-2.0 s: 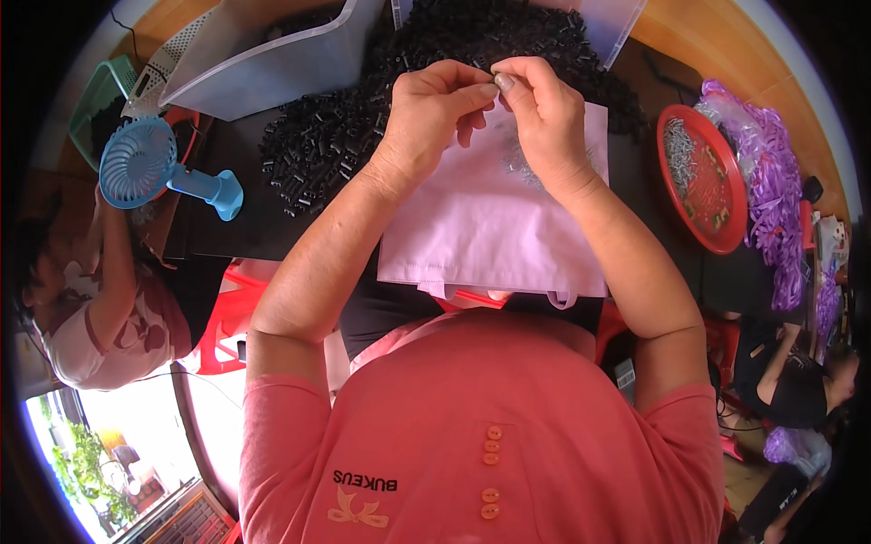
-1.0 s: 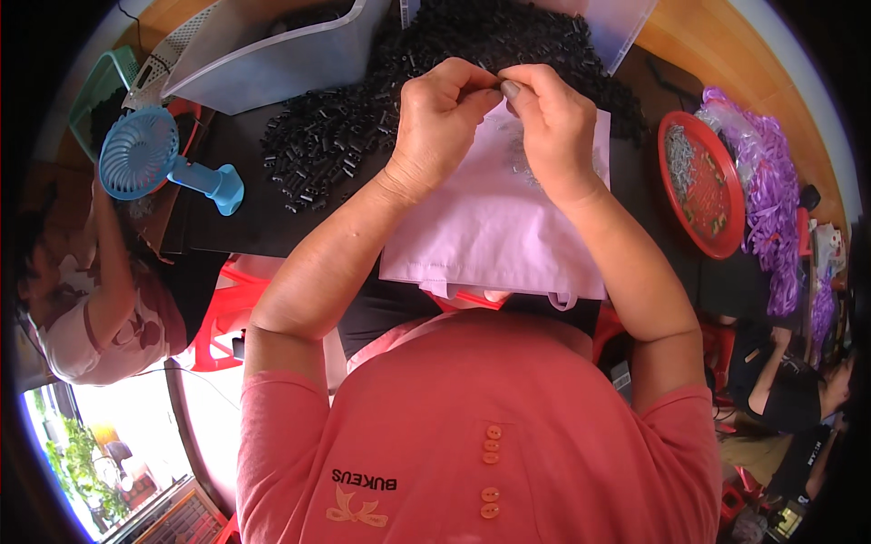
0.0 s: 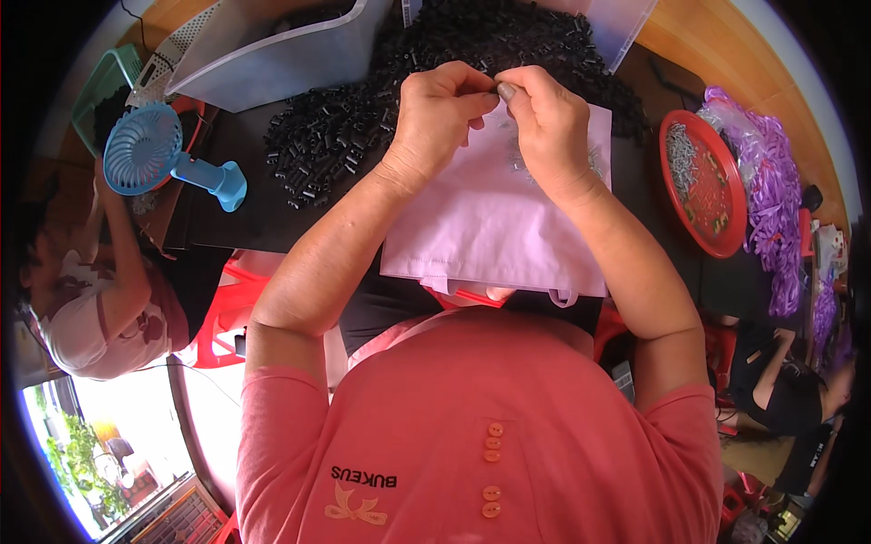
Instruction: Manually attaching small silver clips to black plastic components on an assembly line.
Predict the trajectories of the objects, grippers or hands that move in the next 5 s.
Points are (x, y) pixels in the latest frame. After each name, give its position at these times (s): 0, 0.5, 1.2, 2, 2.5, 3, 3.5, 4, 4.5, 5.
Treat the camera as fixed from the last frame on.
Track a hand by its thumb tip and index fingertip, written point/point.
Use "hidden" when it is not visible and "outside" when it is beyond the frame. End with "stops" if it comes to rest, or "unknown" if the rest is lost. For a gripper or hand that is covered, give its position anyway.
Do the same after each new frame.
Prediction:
black plastic component: (494, 87) (495, 84) (515, 90) hidden hidden hidden hidden hidden hidden hidden
left hand: (495, 98)/(493, 96) (488, 90)/(490, 92) (494, 74)/(502, 96) outside (640, 389)/(654, 367) (669, 502)/(677, 490) (700, 460)/(705, 444) (641, 447)/(638, 427) (427, 114)/(430, 106) (481, 104)/(482, 103)
right hand: (509, 89)/(504, 83) (493, 105)/(496, 80) (498, 97)/(518, 82) (554, 53)/(580, 42) (503, 77)/(513, 72) (501, 77)/(510, 79) (502, 77)/(508, 79) (505, 74)/(511, 68) (509, 74)/(512, 70) (521, 76)/(525, 75)

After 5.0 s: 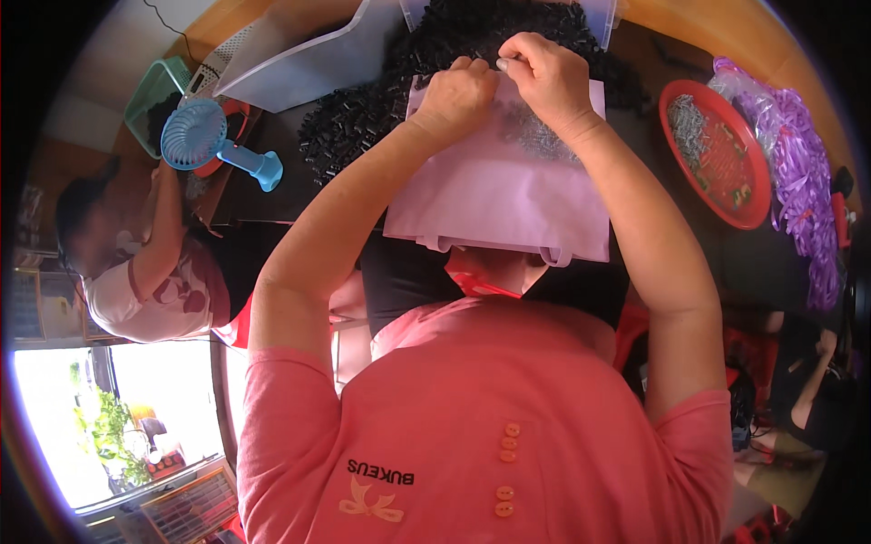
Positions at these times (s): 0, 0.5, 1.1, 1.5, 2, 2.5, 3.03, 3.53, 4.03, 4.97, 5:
left hand: (485, 93)/(486, 92) (468, 48)/(480, 56) (436, 123)/(438, 114) (448, 101)/(448, 96) (484, 73)/(487, 67) (476, 70)/(482, 60) (488, 84)/(488, 48) (490, 88)/(489, 47) (485, 85)/(483, 48) (483, 88)/(482, 59) (483, 88)/(481, 59)
right hand: (507, 60)/(510, 58) (485, 56)/(482, 48) (480, 69)/(482, 69) (482, 69)/(484, 70) (498, 64)/(498, 64) (492, 75)/(495, 72) (501, 71)/(500, 64) (507, 78)/(497, 69) (506, 75)/(500, 70) (498, 76)/(494, 71) (497, 75)/(494, 70)

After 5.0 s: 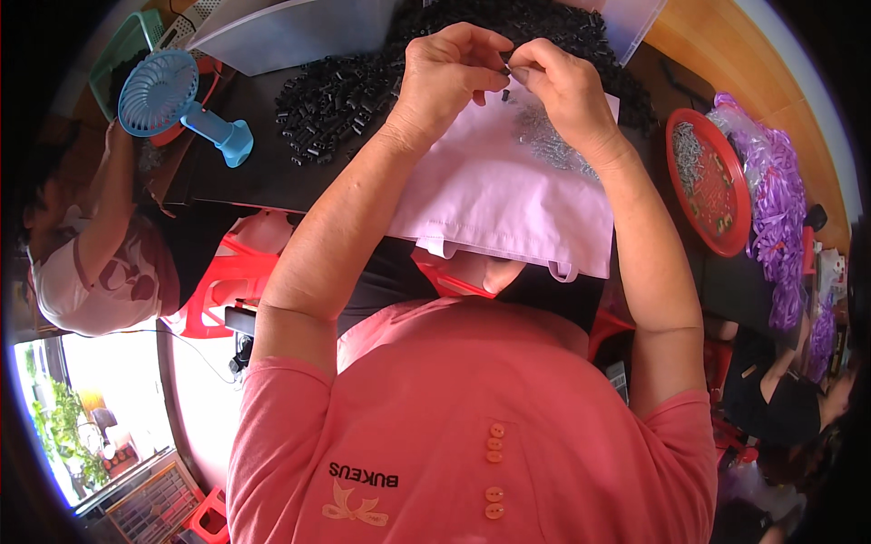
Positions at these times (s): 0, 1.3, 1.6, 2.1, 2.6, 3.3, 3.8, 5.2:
black plastic component: (505, 71) (496, 66) (504, 63) (497, 60) (489, 56) (490, 58) (502, 63) (509, 64)
small black plastic insert: (505, 95) (505, 95) (505, 95) (505, 95) (509, 101) (501, 65) (498, 53) hidden
left hand: (503, 81)/(508, 50) (492, 70)/(489, 42) (493, 60)/(493, 43) (493, 66)/(492, 62) (489, 63)/(488, 61) (487, 67)/(487, 63) (504, 75)/(501, 71) (503, 69)/(505, 70)
right hand: (521, 71)/(519, 65) (509, 76)/(503, 61) (508, 72)/(506, 54) (521, 83)/(510, 76) (521, 97)/(513, 94) (510, 75)/(508, 68) (513, 59)/(503, 50) (523, 62)/(517, 57)

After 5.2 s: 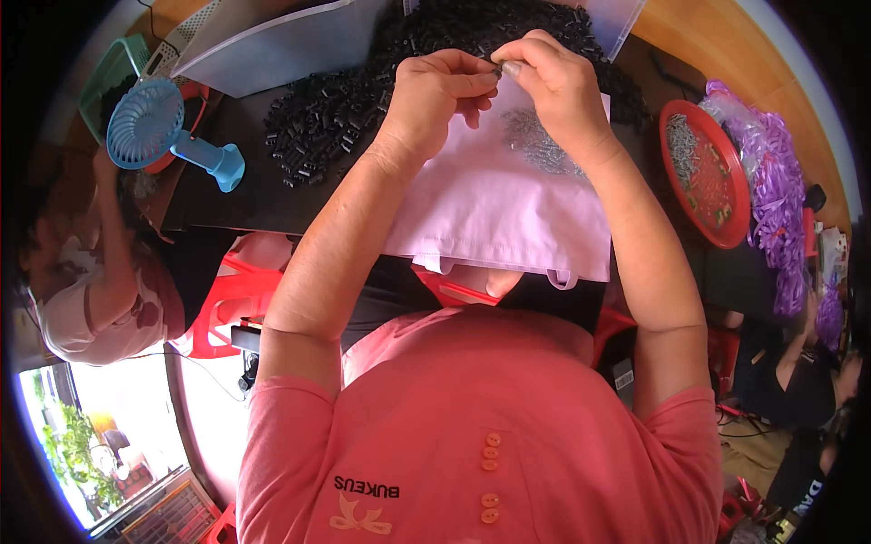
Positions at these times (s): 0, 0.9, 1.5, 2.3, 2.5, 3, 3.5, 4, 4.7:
black plastic component: (495, 69) (491, 68) (485, 65) (508, 72) (514, 72) hidden hidden hidden hidden
left hand: (489, 75)/(491, 76) (491, 77)/(490, 76) (478, 70)/(481, 73) (478, 64)/(493, 77) (480, 63)/(499, 81) (471, 50)/(474, 58) (461, 60)/(464, 52) (498, 112)/(496, 101) (494, 101)/(491, 83)
right hand: (509, 67)/(503, 62) (503, 65)/(495, 60) (495, 77)/(486, 57) (499, 85)/(513, 60) (498, 85)/(518, 62) (488, 83)/(503, 52) (531, 36)/(537, 28) (520, 54)/(523, 48) (516, 90)/(514, 95)

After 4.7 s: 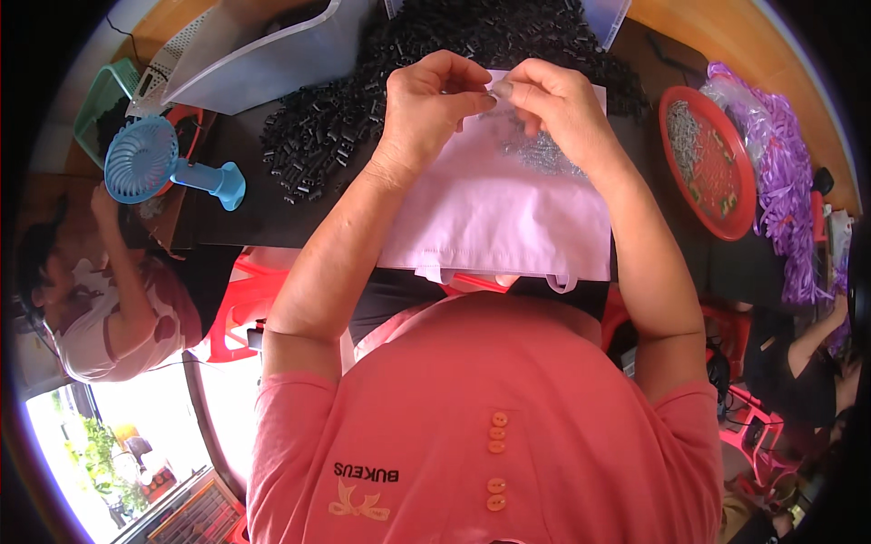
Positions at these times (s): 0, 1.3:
left hand: (486, 102)/(481, 83) (462, 79)/(468, 69)
right hand: (507, 90)/(506, 95) (491, 110)/(492, 101)

